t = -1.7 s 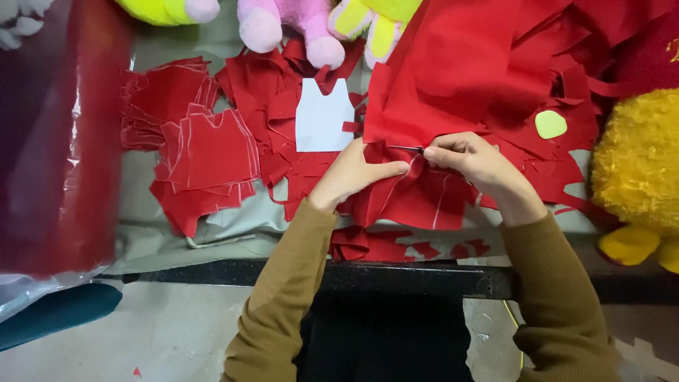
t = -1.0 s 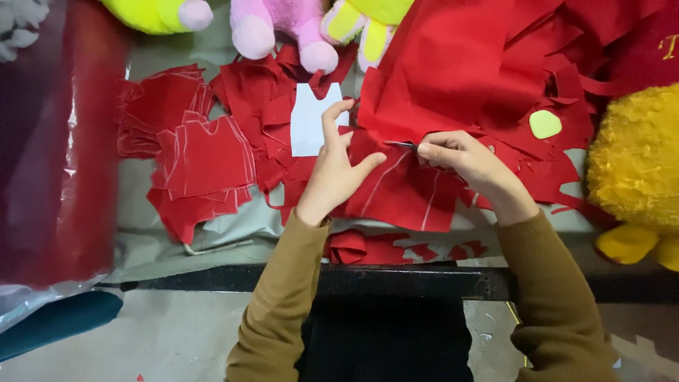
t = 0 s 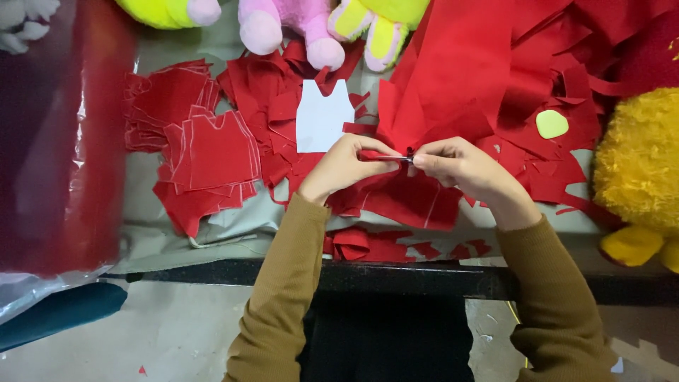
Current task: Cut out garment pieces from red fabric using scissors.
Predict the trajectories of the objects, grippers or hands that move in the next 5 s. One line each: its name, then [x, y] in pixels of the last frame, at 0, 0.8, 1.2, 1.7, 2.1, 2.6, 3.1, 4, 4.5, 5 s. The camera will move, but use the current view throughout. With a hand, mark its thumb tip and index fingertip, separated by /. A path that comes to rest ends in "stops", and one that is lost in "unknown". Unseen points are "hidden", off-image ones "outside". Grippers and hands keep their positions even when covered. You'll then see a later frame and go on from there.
black thread snips: [404, 158] [410, 154] [408, 159] [409, 155] [415, 156] [426, 150] [476, 121] [532, 110] [534, 113] [517, 118]
red fabric piece with chalk vest outline: [403, 196] [399, 197] [399, 199] [401, 200] [402, 201] [405, 200] [387, 156] [423, 141] [421, 148] [408, 160]
large red fabric sheet: [463, 72] [463, 73] [466, 74] [468, 73] [466, 74] [475, 62] stops
left hand: [400, 170]/[404, 158] [412, 169]/[411, 155] [411, 173]/[411, 159] [416, 176]/[412, 166] [411, 177]/[407, 167] [416, 181]/[412, 172] [371, 129]/[383, 102] [365, 117]/[364, 88] [389, 139]/[376, 121] [387, 133]/[385, 130]
right hand: [416, 161]/[416, 176] [422, 163]/[423, 180] [422, 165]/[420, 183] [421, 160]/[417, 178] [422, 157]/[418, 177] [432, 152]/[437, 174] [438, 150]/[449, 117] [478, 123]/[507, 131] [476, 128]/[506, 135] [464, 135]/[494, 137]

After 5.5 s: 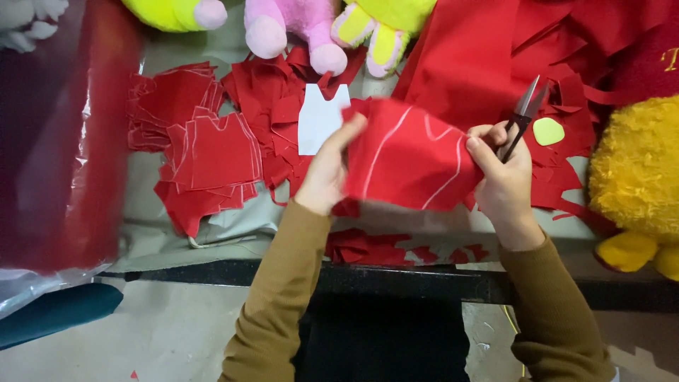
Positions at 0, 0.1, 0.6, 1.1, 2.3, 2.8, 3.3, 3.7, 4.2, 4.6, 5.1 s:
black thread snips: [521, 120] [516, 126] [449, 144] [449, 137] [481, 130] [404, 186] [411, 178] stops
red fabric piece with chalk vest outline: [412, 157] [414, 143] [393, 140] [391, 125] [395, 121] [362, 119] [375, 127] [382, 128] stops
left hand: [361, 115]/[373, 120] [318, 111]/[365, 119] [393, 138]/[389, 123] [387, 137]/[380, 120] [382, 141]/[380, 134] [386, 135]/[374, 133] [402, 144]/[391, 145] [407, 149]/[397, 147] [405, 149]/[397, 151] [403, 147]/[397, 152] [406, 150]/[402, 154]
right hand: [470, 139]/[497, 142] [466, 138]/[491, 143] [441, 151]/[439, 165] [434, 151]/[428, 137] [477, 143]/[465, 133] [401, 196]/[395, 187] [404, 188]/[398, 184] [408, 184]/[401, 178] [409, 185]/[402, 181] stops

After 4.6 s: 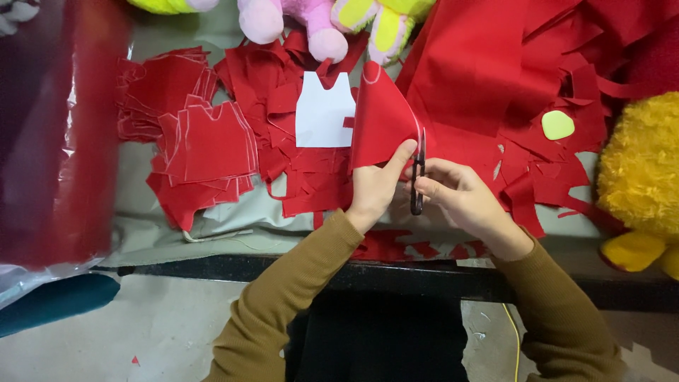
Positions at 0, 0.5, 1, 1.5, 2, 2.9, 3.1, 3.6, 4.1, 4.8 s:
black thread snips: [419, 172] [420, 173] [421, 173] [422, 175] [427, 169] [432, 168] [432, 168] [434, 161] [438, 158] [440, 160]
red fabric piece with chalk vest outline: [384, 119] [387, 120] [387, 121] [391, 121] [398, 121] [406, 122] [407, 122] [413, 119] [415, 123] [420, 123]
left hand: [408, 139]/[401, 143] [412, 141]/[407, 145] [412, 141]/[408, 154] [410, 140]/[408, 154] [423, 150]/[417, 156] [429, 156]/[421, 158] [426, 157]/[420, 157] [431, 156]/[410, 127] [428, 153]/[423, 145] [429, 160]/[423, 150]
right hand: [408, 181]/[400, 175] [413, 181]/[405, 177] [416, 181]/[407, 178] [414, 182]/[408, 180] [418, 177]/[412, 174] [417, 176]/[418, 176] [423, 175]/[423, 175] [425, 171]/[426, 168] [430, 161]/[425, 156] [429, 162]/[428, 163]

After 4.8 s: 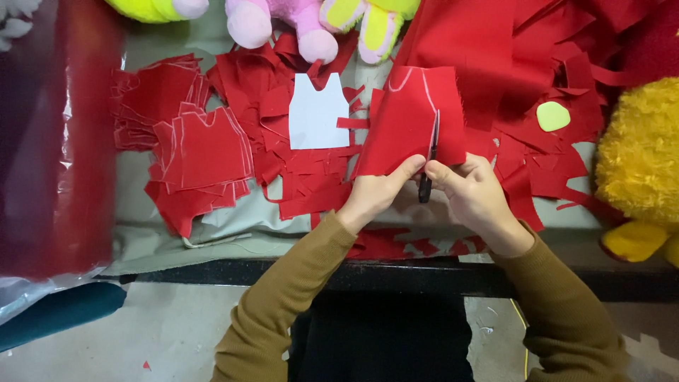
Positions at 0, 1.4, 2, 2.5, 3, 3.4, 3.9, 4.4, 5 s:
black thread snips: [431, 157] [519, 126] [544, 122] [558, 120] [549, 123] [509, 129] [425, 160] [430, 158] [437, 154]
red fabric piece with chalk vest outline: [410, 121] [431, 131] [427, 122] [429, 131] [423, 138] [404, 135] [376, 119] [387, 123] [396, 127]
left hand: [421, 157]/[415, 148] [413, 161]/[407, 142] [399, 146]/[394, 117] [418, 180]/[416, 154] [433, 173]/[409, 144] [419, 147]/[396, 115] [393, 136]/[377, 120] [406, 137]/[384, 117] [410, 144]/[383, 114]
right hand: [419, 160]/[418, 161] [465, 131]/[493, 130] [485, 121]/[517, 129] [501, 116]/[528, 128] [493, 125]/[516, 133] [479, 136]/[486, 130] [426, 166]/[409, 156] [433, 162]/[419, 161] [431, 157]/[422, 149]

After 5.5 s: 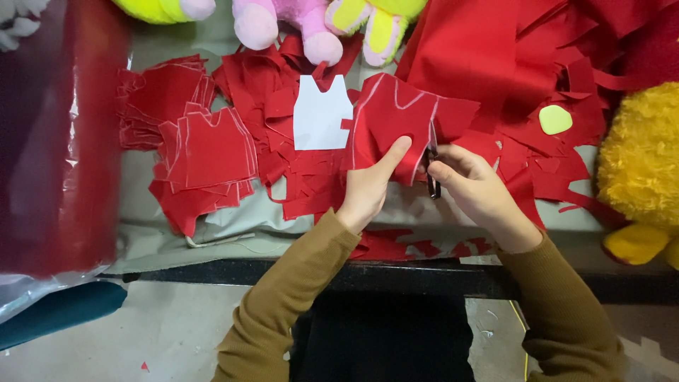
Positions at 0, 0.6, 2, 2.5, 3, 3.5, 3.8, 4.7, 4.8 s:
black thread snips: [433, 159] [434, 157] [437, 159] [439, 158] [440, 157] [444, 157] [446, 157] stops
red fabric piece with chalk vest outline: [395, 127] [398, 130] [400, 133] [401, 134] [401, 134] [406, 139] stops
left hand: [410, 136]/[387, 113] [415, 141]/[388, 118] [420, 146]/[383, 116] [424, 149]/[391, 118] [423, 150]/[391, 118] [431, 156]/[398, 118] stops
right hand: [430, 163]/[422, 151] [427, 160]/[420, 146] [434, 163]/[428, 152] [434, 164]/[426, 156] [434, 164]/[424, 157] [436, 160]/[427, 150] [437, 158]/[427, 149] [442, 155]/[429, 149] [443, 155]/[431, 150]

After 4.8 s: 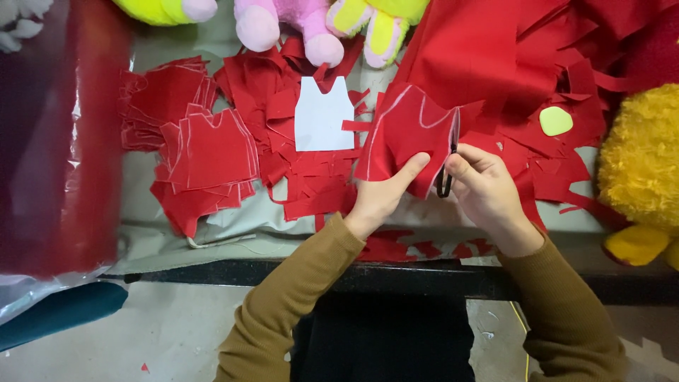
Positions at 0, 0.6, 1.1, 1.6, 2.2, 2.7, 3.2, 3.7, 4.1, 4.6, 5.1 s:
black thread snips: [450, 155] [456, 149] [457, 148] [464, 140] [502, 138] [511, 144] [503, 148] [475, 138] [495, 140] [472, 142] [410, 179]
red fabric piece with chalk vest outline: [410, 138] [412, 140] [415, 141] [410, 138] [414, 140] [425, 139] [405, 122] [413, 166] [420, 125] [394, 117] [383, 116]
left hand: [431, 154]/[402, 123] [436, 157]/[408, 126] [437, 158]/[413, 127] [429, 154]/[403, 124] [428, 161]/[403, 134] [411, 140]/[405, 132] [377, 129]/[374, 119] [412, 151]/[410, 133] [354, 121]/[415, 120] [406, 133]/[397, 133] [394, 131]/[387, 135]
right hand: [443, 156]/[431, 151] [446, 148]/[437, 141] [451, 146]/[440, 138] [460, 140]/[448, 132] [484, 133]/[472, 127] [480, 135]/[477, 136] [472, 140]/[468, 143] [462, 138]/[458, 131] [482, 129]/[485, 137] [476, 139]/[458, 140] [409, 184]/[399, 179]

